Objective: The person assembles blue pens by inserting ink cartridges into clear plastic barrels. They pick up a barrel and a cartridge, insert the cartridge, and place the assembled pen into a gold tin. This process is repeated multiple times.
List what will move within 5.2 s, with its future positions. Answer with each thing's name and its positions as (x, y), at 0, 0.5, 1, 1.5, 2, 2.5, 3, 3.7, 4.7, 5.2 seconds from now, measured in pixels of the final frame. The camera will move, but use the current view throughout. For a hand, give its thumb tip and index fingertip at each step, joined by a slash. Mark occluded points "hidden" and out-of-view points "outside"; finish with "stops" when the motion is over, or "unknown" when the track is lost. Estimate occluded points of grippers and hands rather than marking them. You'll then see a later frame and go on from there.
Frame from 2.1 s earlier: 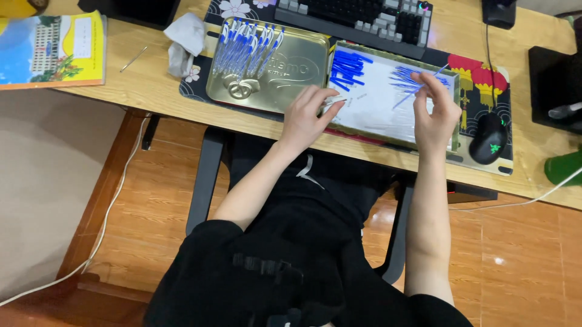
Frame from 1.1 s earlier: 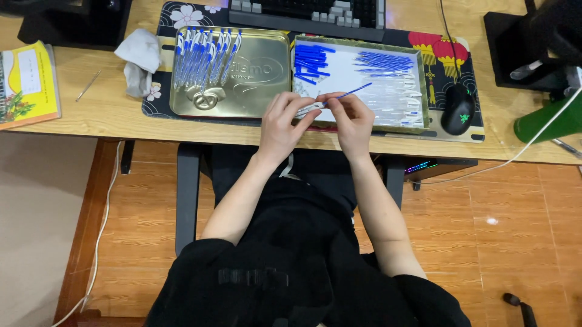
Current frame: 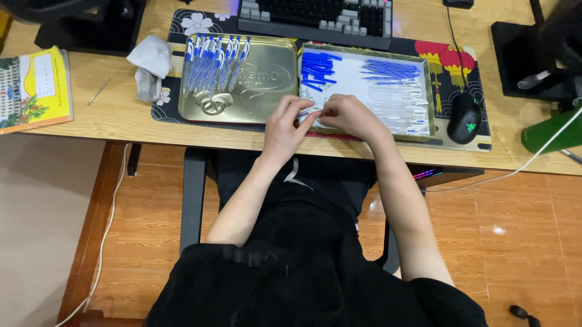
clear pen barrel with white clip: (306, 114) (307, 115) (314, 119) (312, 122) (273, 96) (274, 105) (296, 109) (303, 113) (315, 121) (322, 126)
short blue pen plunger: hidden hidden hidden hidden hidden hidden (326, 109) (325, 108) (333, 117) (339, 126)
left hand: (317, 113)/(311, 105) (316, 116)/(312, 108) (325, 121)/(321, 112) (321, 123)/(326, 111) (279, 93)/(280, 82) (275, 84)/(282, 78) (313, 108)/(314, 101) (316, 111)/(317, 105) (326, 122)/(322, 116) (319, 130)/(324, 120)
right hand: (319, 121)/(321, 117) (316, 124)/(321, 121) (323, 120)/(319, 115) (323, 122)/(318, 116) (327, 112)/(322, 107) (345, 84)/(330, 73) (333, 111)/(326, 109) (330, 111)/(324, 104) (367, 111)/(368, 73) (348, 120)/(349, 81)

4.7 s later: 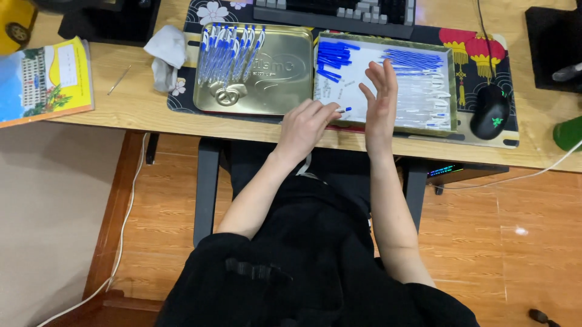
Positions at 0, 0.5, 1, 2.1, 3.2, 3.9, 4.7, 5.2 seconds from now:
clear pen barrel with white clip: (329, 114) (329, 120) (319, 122) (257, 58) (252, 66) stops
clear pen barrel with white clip: hidden hidden hidden hidden (318, 99) (315, 121) (313, 119) (290, 102)
short blue pen plunger: (347, 109) (346, 120) (329, 120) (273, 46) stops
left hand: (340, 114)/(336, 108) (333, 123)/(339, 112) (334, 124)/(334, 113) (288, 66)/(281, 51) (308, 111)/(311, 95) (324, 127)/(319, 120) (320, 124)/(317, 118) (289, 106)/(293, 98)
right hand: (384, 104)/(386, 63) (363, 113)/(366, 71) (368, 112)/(365, 71) (484, 91)/(467, 100) (347, 82)/(341, 82) (339, 109)/(336, 101) (329, 119)/(326, 109) (359, 68)/(354, 68)

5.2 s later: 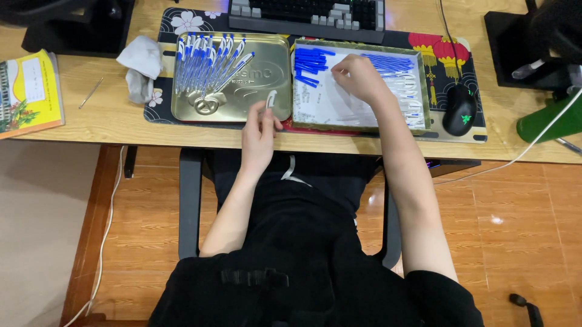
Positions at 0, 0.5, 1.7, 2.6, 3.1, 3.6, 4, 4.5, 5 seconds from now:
clear pen barrel with white clip: (270, 109) (266, 115) (294, 141) (292, 128) (305, 121) (303, 123) (298, 109) (292, 82) (292, 89)
thin blue ink cartridge: hidden hidden (340, 105) (313, 104) hidden hidden hidden hidden hidden
left hand: (270, 113)/(273, 105) (264, 110)/(265, 107) (308, 137)/(313, 125) (299, 129)/(302, 112) (311, 122)/(320, 108) (313, 119)/(321, 111) (308, 108)/(318, 98) (302, 81)/(310, 73) (306, 87)/(310, 80)
right hand: (335, 73)/(331, 74) (382, 68)/(384, 68) (325, 116)/(325, 108) (323, 102)/(322, 96) (315, 114)/(315, 109) (316, 109)/(318, 104) (309, 85)/(307, 82) (316, 75)/(308, 69) (318, 89)/(313, 80)

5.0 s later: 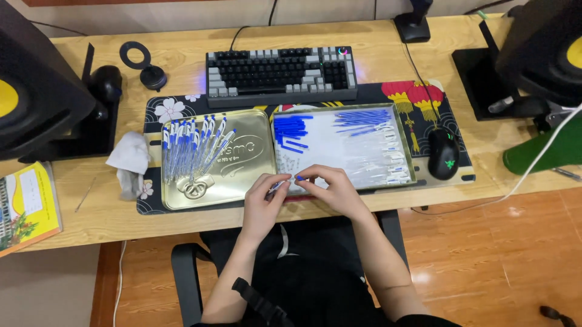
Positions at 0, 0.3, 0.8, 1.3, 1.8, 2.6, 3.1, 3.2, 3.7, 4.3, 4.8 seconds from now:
clear pen barrel with white clip: (275, 188) (292, 214) (306, 223) (289, 236) (288, 239) (313, 220) (245, 163) (245, 159) (224, 144) (221, 159) (221, 159)
clear pen barrel with white clip: hidden hidden hidden hidden hidden hidden hidden hidden hidden (359, 148) (281, 225)
short blue pen plunger: (301, 178) (311, 201) (327, 208) (318, 214) (319, 218) (332, 206) (258, 143) (256, 140) (234, 127) (235, 133) (235, 133)
left hand: (288, 184)/(292, 176) (304, 211)/(307, 200) (320, 216)/(320, 210) (310, 225)/(311, 221) (312, 229)/(313, 222) (320, 221)/(326, 201) (252, 163)/(250, 157) (252, 158)/(251, 154) (224, 148)/(225, 140) (278, 194)/(281, 186) (286, 234)/(284, 218)
right hand: (300, 183)/(294, 177) (311, 201)/(311, 187) (327, 210)/(331, 205) (313, 218)/(316, 213) (315, 223)/(316, 209) (369, 238)/(353, 178) (382, 206)/(365, 177) (371, 206)/(357, 179) (371, 146)/(368, 142) (362, 154)/(361, 148) (304, 172)/(300, 168)

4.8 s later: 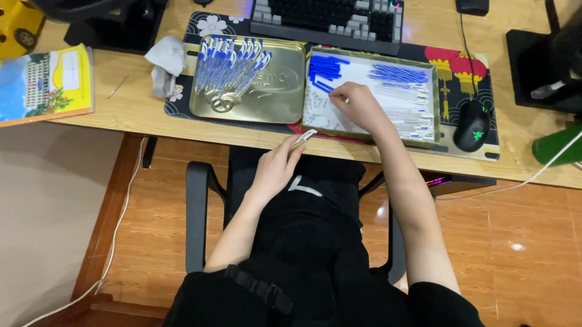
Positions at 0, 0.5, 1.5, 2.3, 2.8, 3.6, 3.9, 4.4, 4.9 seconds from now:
clear pen barrel with white clip: (299, 142) (299, 144) (298, 150) (292, 146) (284, 122) (292, 129) (299, 140) stops
thin blue ink cartridge: hidden hidden hidden hidden hidden (391, 59) (354, 121) (340, 126) hidden
left hand: (302, 150)/(303, 137) (301, 150)/(302, 143) (306, 152)/(307, 143) (300, 148)/(302, 138) (284, 109)/(283, 101) (305, 122)/(310, 122) (315, 138)/(319, 125) (319, 144)/(321, 135) (314, 141)/(318, 133)
right hand: (332, 99)/(328, 96) (331, 105)/(326, 98) (314, 146)/(313, 133) (326, 93)/(325, 88) (378, 73)/(378, 79) (389, 80)/(390, 58) (347, 125)/(347, 119) (333, 127)/(329, 129) (326, 95)/(322, 86)

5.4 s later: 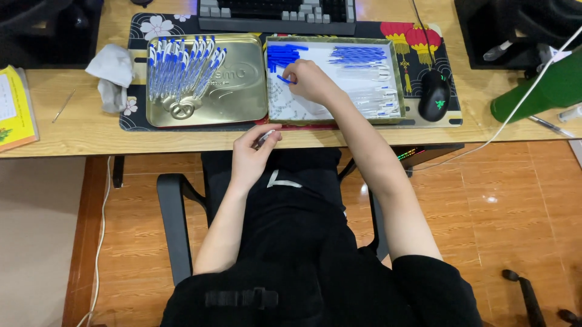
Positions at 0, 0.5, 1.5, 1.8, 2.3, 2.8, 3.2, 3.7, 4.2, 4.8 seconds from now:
clear pen barrel with white clip: (263, 139) (257, 135) (249, 141) (251, 142) (257, 143) (268, 130) (276, 144) (285, 141) (272, 102) (269, 109)
short blue pen plunger: (283, 101) (281, 127) (283, 124) (284, 125) (282, 122) (281, 120) (295, 125) (313, 132) hidden hidden
left hand: (279, 133)/(281, 126) (272, 130)/(272, 121) (274, 134)/(272, 124) (274, 134)/(271, 121) (283, 138)/(282, 123) (286, 133)/(279, 119) (306, 139)/(307, 130) (307, 141)/(307, 127) (286, 101)/(280, 86) (286, 107)/(290, 92)
right hand: (294, 85)/(286, 78) (274, 130)/(267, 126) (275, 126)/(275, 124) (274, 131)/(274, 126) (283, 133)/(284, 132) (329, 104)/(319, 106) (303, 138)/(303, 90) (323, 137)/(322, 86) (307, 137)/(296, 146) (289, 145)/(288, 157)

